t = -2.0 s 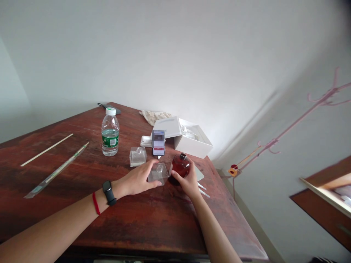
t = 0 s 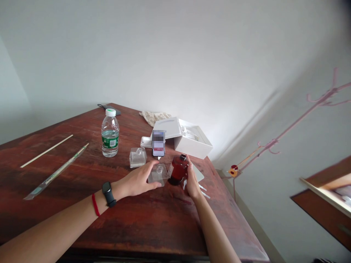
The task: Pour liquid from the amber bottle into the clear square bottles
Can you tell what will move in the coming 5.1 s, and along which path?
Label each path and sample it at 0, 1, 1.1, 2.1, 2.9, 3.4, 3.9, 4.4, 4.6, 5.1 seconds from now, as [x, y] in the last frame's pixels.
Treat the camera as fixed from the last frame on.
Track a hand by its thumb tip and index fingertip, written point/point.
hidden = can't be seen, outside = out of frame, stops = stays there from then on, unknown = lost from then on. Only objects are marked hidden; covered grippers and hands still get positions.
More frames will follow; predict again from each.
clear square bottle: [159, 175] [158, 175] [159, 175] [158, 175] [160, 175] [160, 176] [159, 175] [160, 175] [160, 172] [157, 167]
left hand: [160, 184]/[161, 163] [160, 184]/[161, 164] [160, 184]/[161, 164] [160, 183]/[161, 165] [158, 181]/[161, 164] [157, 183]/[161, 163] [159, 184]/[160, 162] [161, 186]/[161, 162] [161, 181]/[160, 161] [159, 174]/[156, 156]
right hand: [188, 164]/[184, 155] [193, 163]/[188, 155] [192, 163]/[189, 155] [194, 185]/[194, 187] [201, 186]/[197, 190] [200, 186]/[198, 190] [200, 187]/[201, 185] [189, 171]/[197, 165] [198, 162]/[198, 154] [176, 173]/[189, 156]

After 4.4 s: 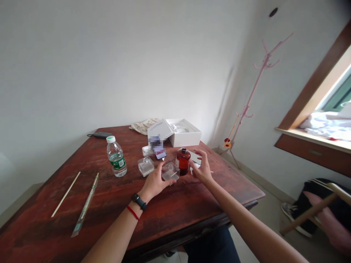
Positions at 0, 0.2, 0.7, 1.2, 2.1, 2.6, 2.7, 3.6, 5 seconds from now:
amber bottle: [183, 162] [183, 162] [183, 162] [185, 158] [181, 156] [181, 157] [181, 157] [182, 156] [195, 171]
clear square bottle: [170, 172] [168, 171] [165, 167] [167, 168] [171, 170] [169, 168] [168, 168] [168, 168] [175, 178]
left hand: [174, 181]/[166, 163] [172, 177]/[165, 162] [169, 172]/[161, 159] [170, 173]/[161, 158] [175, 174]/[165, 157] [170, 169]/[160, 155] [170, 168]/[161, 157] [170, 171]/[164, 158] [178, 184]/[178, 170]
right hand: [190, 160]/[194, 152] [194, 150]/[192, 144] [181, 166]/[186, 148] [180, 163]/[185, 150] [178, 163]/[181, 150] [178, 163]/[181, 149] [179, 163]/[180, 149] [180, 162]/[182, 149] [198, 182]/[189, 163]

